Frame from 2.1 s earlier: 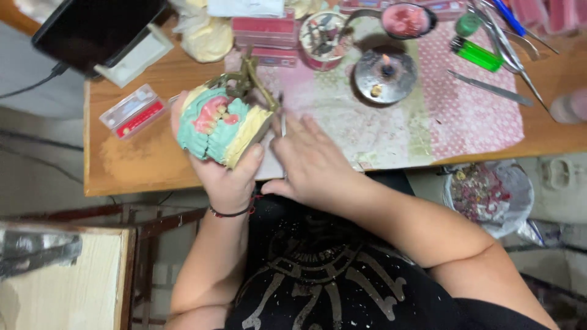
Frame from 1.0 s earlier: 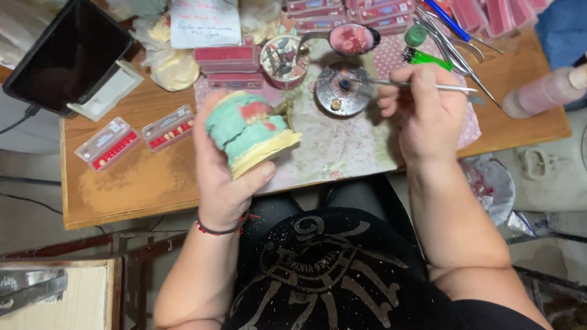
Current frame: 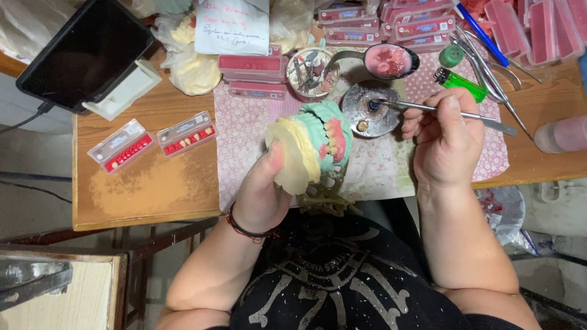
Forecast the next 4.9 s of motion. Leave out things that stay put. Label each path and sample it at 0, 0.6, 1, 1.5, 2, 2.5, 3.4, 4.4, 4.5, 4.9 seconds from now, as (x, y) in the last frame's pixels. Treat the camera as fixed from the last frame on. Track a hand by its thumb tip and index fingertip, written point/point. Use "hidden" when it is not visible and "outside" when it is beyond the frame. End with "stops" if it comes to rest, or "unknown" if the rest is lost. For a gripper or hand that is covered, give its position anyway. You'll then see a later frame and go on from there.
metal wax spatula: (435, 110) (460, 91) (453, 90) (446, 94) (435, 108) (435, 107) (404, 140) (405, 144) (403, 138) (399, 148)
left hand: (276, 146)/(313, 117) (278, 134)/(314, 126) (280, 137)/(313, 131) (279, 138)/(313, 132) (281, 136)/(315, 129) (285, 137)/(314, 124) (289, 138)/(313, 133) (286, 136)/(310, 137) (287, 136)/(310, 137) (287, 136)/(312, 129)
right hand: (448, 97)/(435, 107) (478, 80)/(454, 85) (473, 78)/(447, 84) (469, 86)/(445, 89) (451, 100)/(433, 102) (453, 99)/(434, 102) (424, 133)/(407, 135) (431, 136)/(405, 138) (431, 133)/(406, 134) (420, 145)/(401, 144)

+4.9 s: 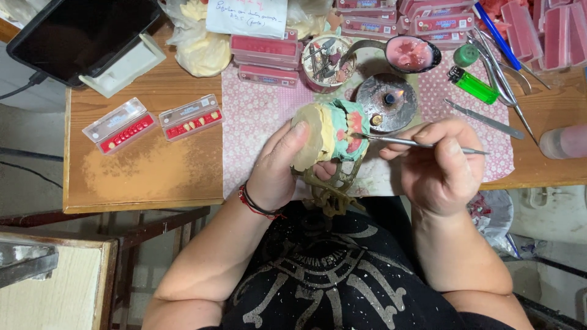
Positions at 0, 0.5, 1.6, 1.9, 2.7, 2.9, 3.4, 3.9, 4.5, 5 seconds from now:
metal wax spatula: (420, 144) (432, 154) (436, 164) (448, 155) (455, 102) (455, 103) (457, 104) (452, 127) (445, 146) (440, 145)
left hand: (304, 125)/(327, 120) (305, 127)/(327, 123) (310, 131)/(328, 123) (313, 136)/(327, 117) (296, 135)/(317, 116) (297, 135)/(317, 117) (297, 136)/(327, 121) (299, 136)/(328, 114) (308, 139)/(337, 118) (309, 138)/(340, 121)
right hand: (443, 142)/(421, 140) (449, 159)/(430, 151) (457, 166)/(428, 157) (461, 148)/(440, 148) (474, 91)/(460, 98) (473, 91)/(459, 98) (476, 91)/(460, 99) (475, 109)/(450, 121) (452, 138)/(428, 142) (450, 133)/(433, 141)

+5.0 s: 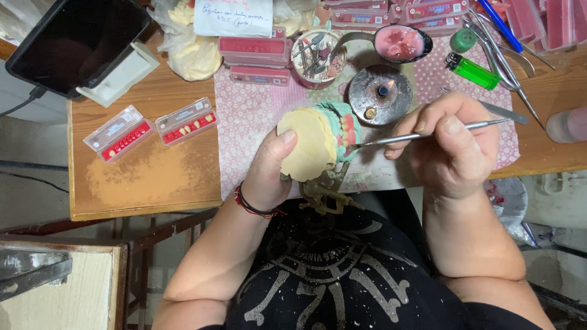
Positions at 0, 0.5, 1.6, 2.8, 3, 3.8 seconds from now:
metal wax spatula: (431, 134) (428, 142) (413, 125) (464, 67) (462, 68) (449, 90)
left hand: (297, 134)/(331, 116) (293, 136)/(325, 116) (288, 131)/(314, 133) (285, 126)/(319, 116) stops
right hand: (440, 121)/(425, 130) (444, 135)/(426, 139) (441, 115)/(417, 117) (487, 57)/(464, 61) (485, 56)/(461, 62) (468, 80)/(451, 84)

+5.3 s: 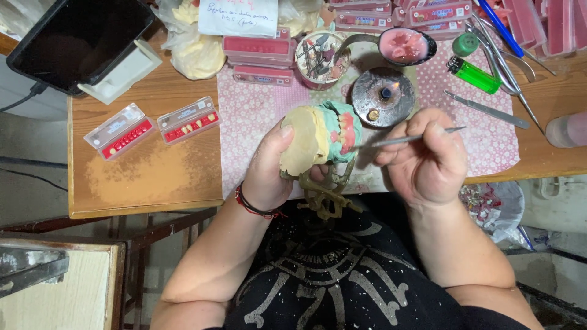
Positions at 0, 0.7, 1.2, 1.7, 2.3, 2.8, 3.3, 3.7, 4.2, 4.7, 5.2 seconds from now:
metal wax spatula: (411, 138) (407, 132) (414, 135) (416, 132) (455, 101) (452, 101) (426, 150) (421, 159) (420, 162) (418, 151) (429, 185)
right hand: (436, 128)/(416, 129) (437, 123)/(414, 124) (445, 125)/(418, 127) (447, 122)/(420, 124) (471, 88)/(453, 95) (470, 89)/(452, 97) (450, 145)/(425, 145) (437, 160)/(417, 153) (439, 164)/(417, 161) (441, 151)/(409, 151) (448, 194)/(415, 177)

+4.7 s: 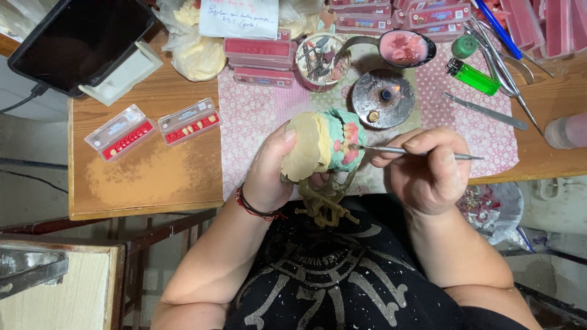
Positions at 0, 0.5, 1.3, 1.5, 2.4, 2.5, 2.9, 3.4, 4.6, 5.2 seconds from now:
dental casts on brass articulator: (324, 149) (324, 149) (323, 151) (322, 150) (321, 153) (320, 152) (316, 151) (310, 146) (201, 142) (209, 141)
metal wax spatula: (418, 152) (429, 186) (445, 179) (419, 163) (413, 136) (416, 139) (487, 90) (506, 85) (451, 114) (451, 114)
left hand: (296, 130)/(324, 133) (296, 134)/(327, 127) (296, 136)/(327, 126) (294, 134)/(324, 126) (297, 134)/(322, 135) (296, 130)/(320, 133) (284, 132)/(319, 124) (277, 132)/(313, 119) (164, 153)/(193, 114) (171, 157)/(223, 132)
right hand: (441, 152)/(409, 152) (448, 195)/(416, 178) (463, 181)/(436, 172) (445, 156)/(419, 159) (442, 129)/(415, 130) (445, 127)/(418, 129) (498, 76)/(479, 77) (511, 96)/(496, 77) (288, 204)/(300, 137) (524, 186)/(531, 218)

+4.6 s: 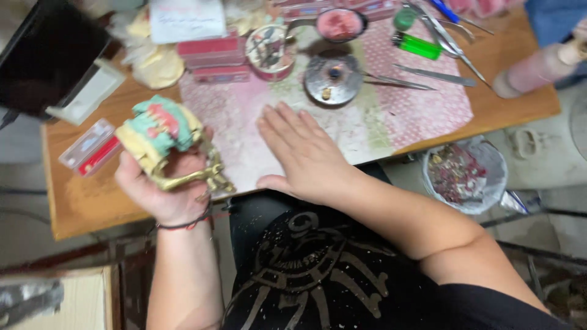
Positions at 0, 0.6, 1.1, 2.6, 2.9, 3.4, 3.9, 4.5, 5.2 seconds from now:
dental casts on brass articulator: (165, 140) (169, 137) (198, 136) (257, 126) (252, 134) (214, 130) (255, 152) (270, 173) (275, 151)
left hand: (128, 153)/(154, 116) (133, 155)/(183, 127) (216, 175)/(159, 114) (215, 146)/(222, 82) (222, 130)/(226, 88) (204, 102)/(170, 69) (246, 151)/(233, 99) (259, 203)/(251, 134) (183, 133)/(138, 113)
right hand: (259, 189)/(262, 125) (484, 140)/(498, 170) (320, 158)/(320, 140) (280, 149)/(246, 107) (275, 159)/(250, 118) (273, 150)/(240, 115) (280, 104)/(264, 138) (283, 108)/(269, 132) (298, 87)/(284, 110)

